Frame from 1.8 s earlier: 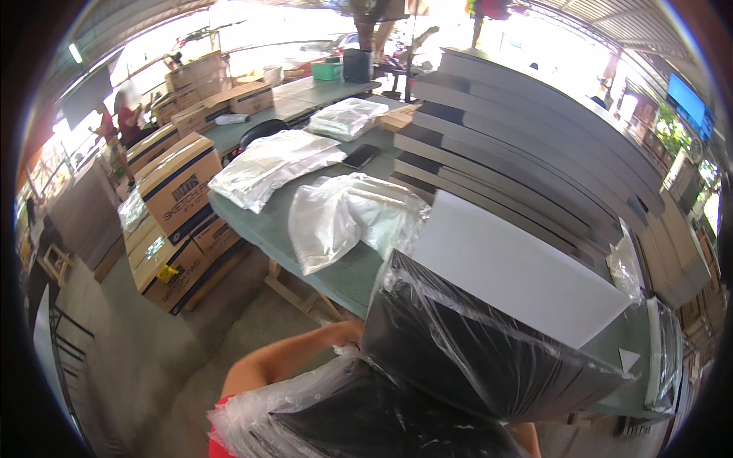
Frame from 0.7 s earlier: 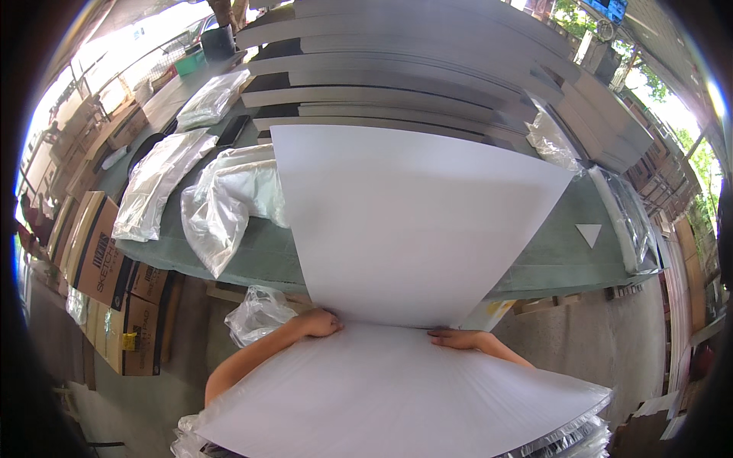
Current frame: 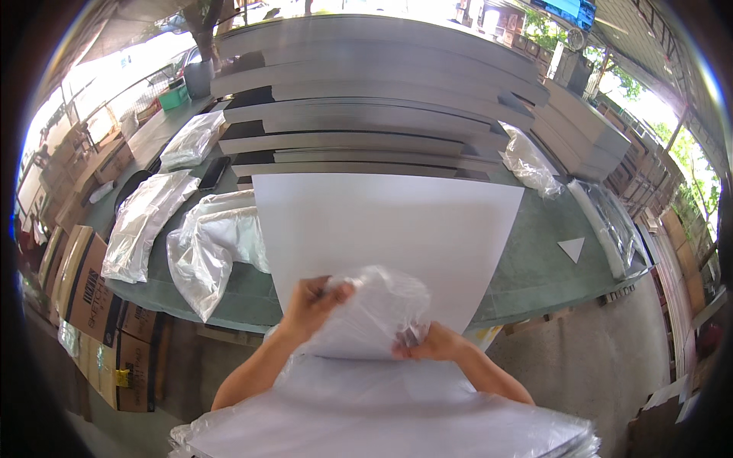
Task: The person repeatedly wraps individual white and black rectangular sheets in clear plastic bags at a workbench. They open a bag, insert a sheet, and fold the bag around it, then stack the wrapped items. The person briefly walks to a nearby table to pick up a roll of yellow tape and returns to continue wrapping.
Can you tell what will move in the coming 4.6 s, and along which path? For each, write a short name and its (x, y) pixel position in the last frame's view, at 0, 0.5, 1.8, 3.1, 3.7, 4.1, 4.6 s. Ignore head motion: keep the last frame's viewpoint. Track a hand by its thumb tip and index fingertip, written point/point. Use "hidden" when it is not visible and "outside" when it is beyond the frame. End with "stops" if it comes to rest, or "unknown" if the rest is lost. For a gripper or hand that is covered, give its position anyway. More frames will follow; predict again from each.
clear plastic bag: (366, 311) (394, 344) (385, 352) (388, 388) (402, 323) (439, 350) (393, 312)
left hand: (354, 292)/(353, 293) (379, 337)/(371, 330) (382, 356)/(366, 357) (307, 412)/(319, 421) (313, 370)/(315, 354) (337, 414)/(349, 396) (328, 350)/(338, 321)
right hand: (395, 357)/(397, 342) (414, 331)/(391, 338) (385, 341)/(393, 354) (431, 390)/(437, 386) (489, 323)/(487, 305) (485, 307)/(482, 283) (500, 324)/(496, 321)

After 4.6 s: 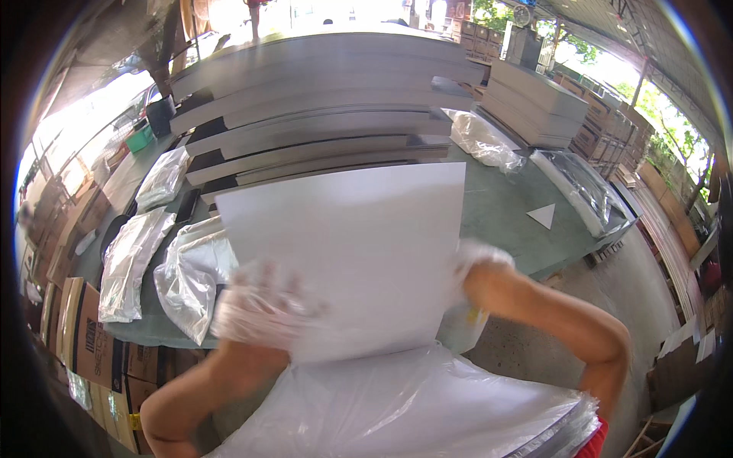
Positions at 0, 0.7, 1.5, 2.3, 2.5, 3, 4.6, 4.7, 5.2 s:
stack of plastic-wrapped black and white boards: (407, 412) (407, 412) (407, 412) (407, 412) (407, 412) (393, 414) (476, 79) (464, 90) (583, 146)
white board with black back: (353, 261) (353, 261) (353, 261) (356, 279) (361, 291) (394, 398) hidden hidden hidden
clear plastic bag: (361, 303) (361, 281) (401, 318) (348, 223) (359, 278) (392, 398) hidden hidden hidden
left hand: (306, 348)/(310, 320) (273, 338)/(277, 325) (279, 384)/(276, 376) (201, 266)/(212, 232) (257, 327)/(258, 313) (292, 361)/(295, 363) (218, 198)/(218, 188) (229, 201)/(228, 190) (324, 209)/(320, 213)
right hand: (472, 300)/(469, 297) (485, 308)/(470, 287) (512, 246)/(512, 234) (510, 216)/(496, 197) (465, 281)/(454, 273) (438, 338)/(440, 335) (536, 157)/(536, 139) (523, 161)/(526, 145) (571, 247)/(567, 236)

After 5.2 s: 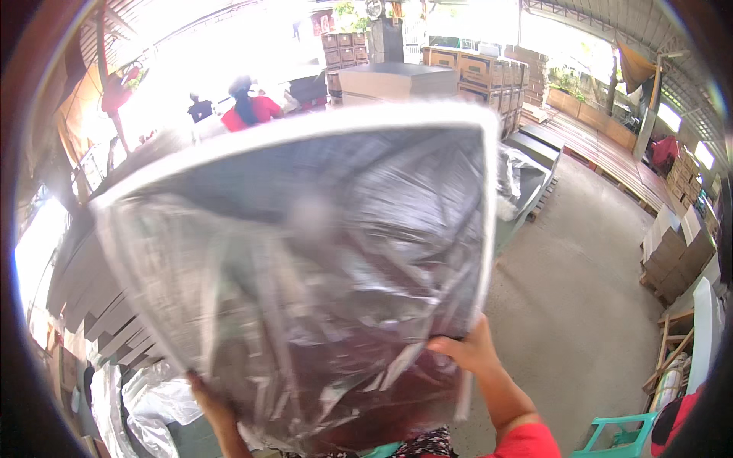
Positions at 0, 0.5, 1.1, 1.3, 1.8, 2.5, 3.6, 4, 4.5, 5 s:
stack of plastic-wrapped black and white boards: (321, 275) (575, 278) (560, 174) (518, 143) (489, 141) (548, 91) hidden hidden hidden hidden
left hand: (180, 374)/(189, 364) (507, 276)/(492, 286) (519, 157)/(511, 171) (483, 120)/(469, 136) (452, 134)/(438, 147) (479, 178)/(476, 179) unknown
right hand: (416, 345)/(425, 309) (612, 339)/(611, 342) (604, 217)/(611, 225) (558, 169)/(559, 179) (518, 169)/(517, 180) (603, 115)/(604, 119) unknown

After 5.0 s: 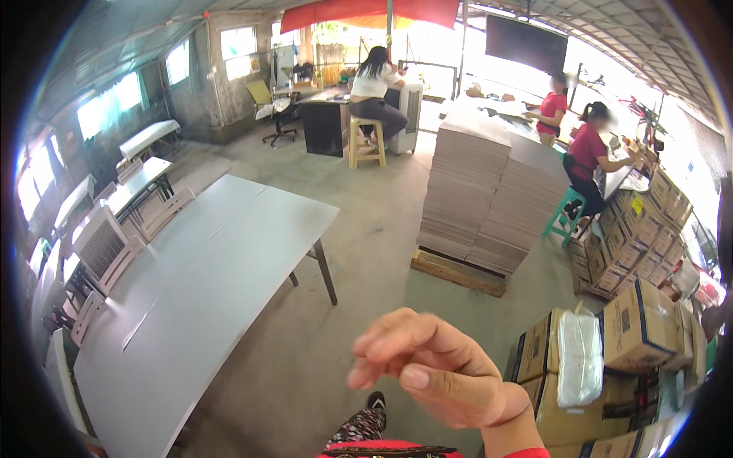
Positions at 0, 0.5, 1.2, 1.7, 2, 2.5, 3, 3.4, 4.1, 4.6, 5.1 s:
left hand: (289, 448)/(283, 449) (375, 225)/(373, 227) (328, 144)/(327, 148) (267, 165)/(265, 170) (264, 144)/(263, 147) (261, 125)/(260, 125) (277, 105)/(277, 106) (296, 94)/(296, 95) (326, 74)/(326, 76) stops
right hand: (405, 388)/(376, 354) (375, 112)/(376, 103) (375, 117)/(376, 121) (296, 94)/(296, 94) (305, 94)/(303, 94) (296, 89)/(295, 88) (305, 86)/(305, 87) (321, 78)/(321, 79) (328, 73)/(330, 76) (328, 74)/(331, 74) (323, 78)/(330, 75)

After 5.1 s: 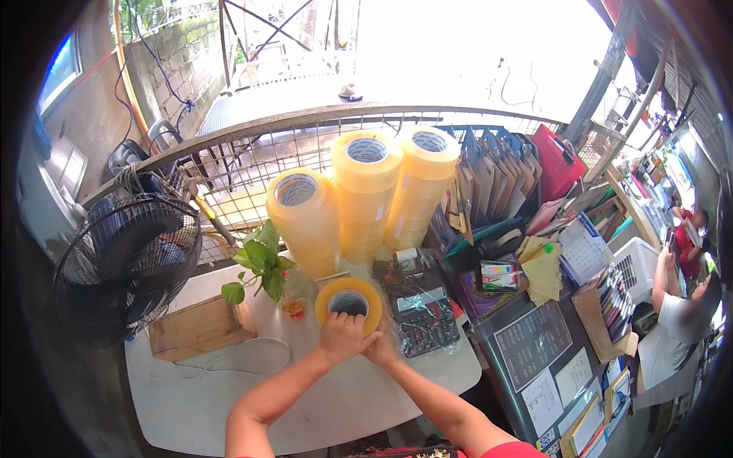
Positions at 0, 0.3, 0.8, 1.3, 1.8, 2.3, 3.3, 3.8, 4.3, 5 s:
roll of yellow tape: (348, 306) (348, 306) (398, 353) (436, 367) (516, 431) (588, 447) hidden hidden hidden hidden
left hand: (379, 335)/(356, 328) (383, 334)/(359, 327) (366, 314)/(390, 330) (430, 361)/(426, 338) (511, 426)/(502, 403) (584, 444)/(579, 429) unknown
right hand: (348, 343)/(375, 305) (349, 344)/(369, 306) (438, 334)/(419, 324) (449, 372)/(448, 360) (524, 442)/(514, 425) outside/(575, 451) unknown

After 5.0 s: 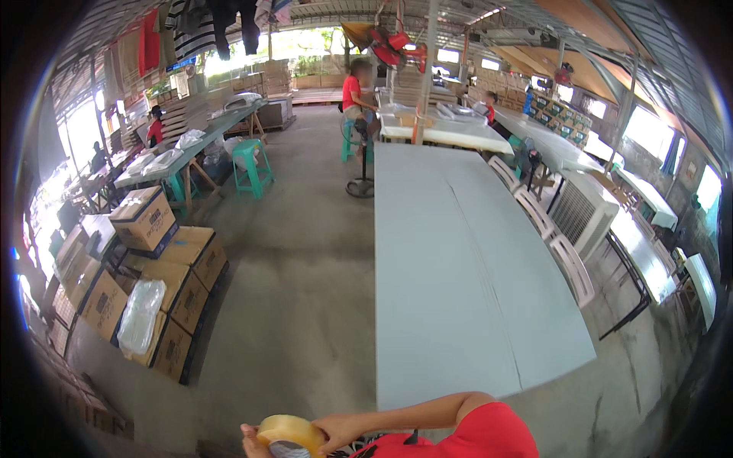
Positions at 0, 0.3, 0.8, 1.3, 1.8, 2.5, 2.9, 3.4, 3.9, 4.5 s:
roll of yellow tape: (291, 439) (218, 334) (234, 199) (229, 162) (238, 141) (209, 131) (177, 138) (169, 140) stops
crumpled bundle of clear plastic bags: (189, 140) (189, 140) (189, 140) (189, 140) (189, 140) (189, 140) (189, 140) (197, 140) (203, 134) (202, 130)
flat stack of clear plastic bags: (160, 161) (160, 161) (160, 161) (160, 161) (160, 161) (160, 161) (160, 161) (160, 161) (172, 160) (181, 153)
left hand: (248, 428)/(260, 428) (192, 322)/(207, 333) (224, 185)/(234, 192) (227, 156)/(232, 160) (236, 133)/(236, 139) (204, 132)/(204, 136) (171, 139)/(170, 143) (158, 158)/(156, 166) (160, 159)/(155, 168) (173, 153)/(170, 161)
right hand: (320, 456)/(312, 438) (226, 342)/(235, 335) (242, 200)/(245, 214) (224, 165)/(227, 169) (242, 142)/(244, 147) (215, 127)/(215, 132) (201, 118)/(201, 120) (200, 128)/(196, 128) (208, 124)/(204, 124) (209, 116)/(206, 114)

